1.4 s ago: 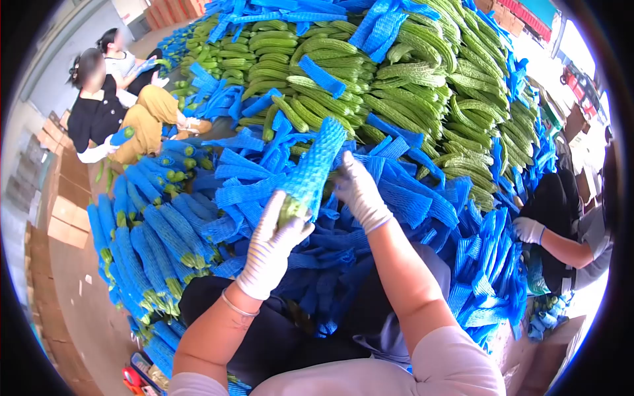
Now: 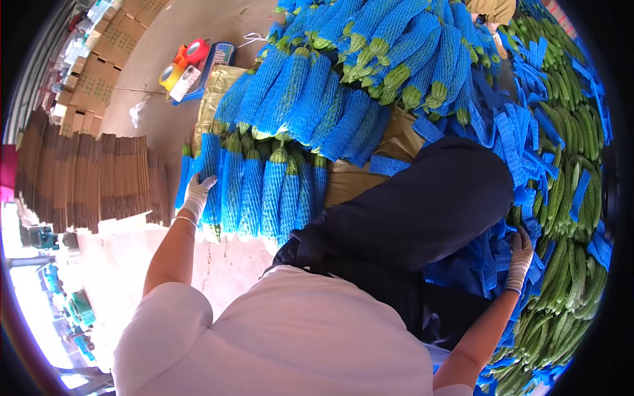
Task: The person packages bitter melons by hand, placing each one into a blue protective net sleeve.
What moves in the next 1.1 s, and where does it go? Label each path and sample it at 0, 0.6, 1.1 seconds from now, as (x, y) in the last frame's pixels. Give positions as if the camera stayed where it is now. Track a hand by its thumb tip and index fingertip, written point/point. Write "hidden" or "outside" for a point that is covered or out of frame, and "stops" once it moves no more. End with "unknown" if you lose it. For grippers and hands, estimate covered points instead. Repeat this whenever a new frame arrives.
left hand: (216, 176)/(205, 170) (227, 140)/(213, 127) (220, 182)/(206, 169)
right hand: (515, 234)/(517, 227) (505, 244)/(507, 237) (501, 243)/(504, 234)

